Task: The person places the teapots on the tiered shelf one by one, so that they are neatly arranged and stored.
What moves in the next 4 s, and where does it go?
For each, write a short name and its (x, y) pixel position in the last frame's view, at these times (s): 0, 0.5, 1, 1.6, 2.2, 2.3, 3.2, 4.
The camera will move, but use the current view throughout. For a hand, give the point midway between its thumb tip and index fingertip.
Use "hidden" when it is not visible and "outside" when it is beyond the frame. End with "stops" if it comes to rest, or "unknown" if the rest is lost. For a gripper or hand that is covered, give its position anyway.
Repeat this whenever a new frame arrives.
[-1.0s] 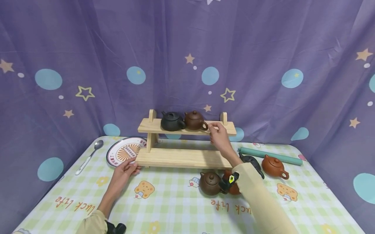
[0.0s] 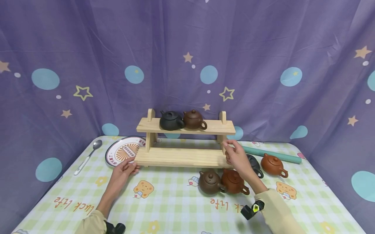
right hand: (219, 143) (225, 152) (234, 159) (244, 171) (245, 183) (245, 184) (243, 188) (239, 188)

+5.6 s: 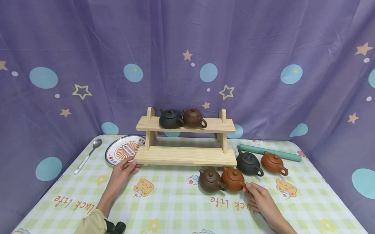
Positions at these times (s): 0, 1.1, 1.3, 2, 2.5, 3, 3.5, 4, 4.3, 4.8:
orange-red clay teapot: (233, 179) (234, 177) (234, 177) (233, 169) (232, 165) (231, 160) (229, 154) (228, 150) (229, 147) (227, 142)
right hand: (240, 188) (243, 184) (243, 183) (243, 175) (241, 170) (240, 165) (238, 159) (238, 155) (238, 153) (237, 147)

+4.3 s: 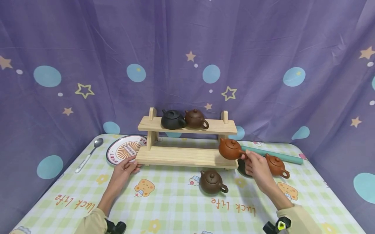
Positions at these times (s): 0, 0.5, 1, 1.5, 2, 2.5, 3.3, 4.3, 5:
orange-red clay teapot: (230, 149) (229, 143) (228, 137) (227, 133) (227, 129) (224, 126) (220, 123) (218, 121) (217, 121)
right hand: (240, 154) (239, 148) (238, 142) (237, 138) (235, 133) (233, 130) (228, 127) (225, 125) (223, 124)

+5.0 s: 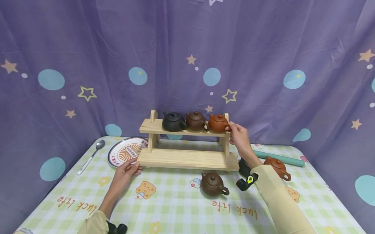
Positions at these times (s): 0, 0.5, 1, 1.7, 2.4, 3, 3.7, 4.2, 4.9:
right hand: (224, 126) (226, 124) (230, 130) (229, 151) (229, 172) (225, 186) (222, 189) (219, 191) (219, 191)

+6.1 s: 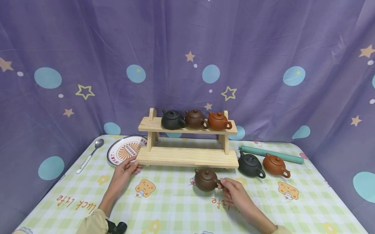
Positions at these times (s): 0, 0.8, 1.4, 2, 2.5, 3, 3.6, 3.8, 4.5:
dark brown clay teapot: (206, 179) (199, 172) (195, 168) (191, 165) (188, 163) (185, 161) (181, 158) (180, 157) (177, 154)
right hand: (214, 184) (207, 176) (204, 172) (200, 169) (197, 167) (193, 164) (189, 162) (188, 161) (184, 159)

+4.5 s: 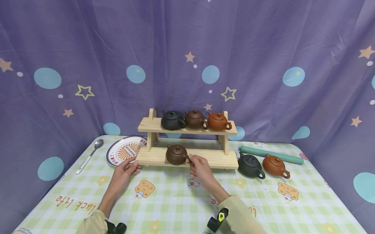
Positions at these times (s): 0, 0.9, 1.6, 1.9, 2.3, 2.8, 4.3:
dark brown clay teapot: (176, 155) (171, 153) stops
right hand: (184, 160) (177, 158) (175, 158) (175, 157) (173, 157) (171, 157) (180, 155)

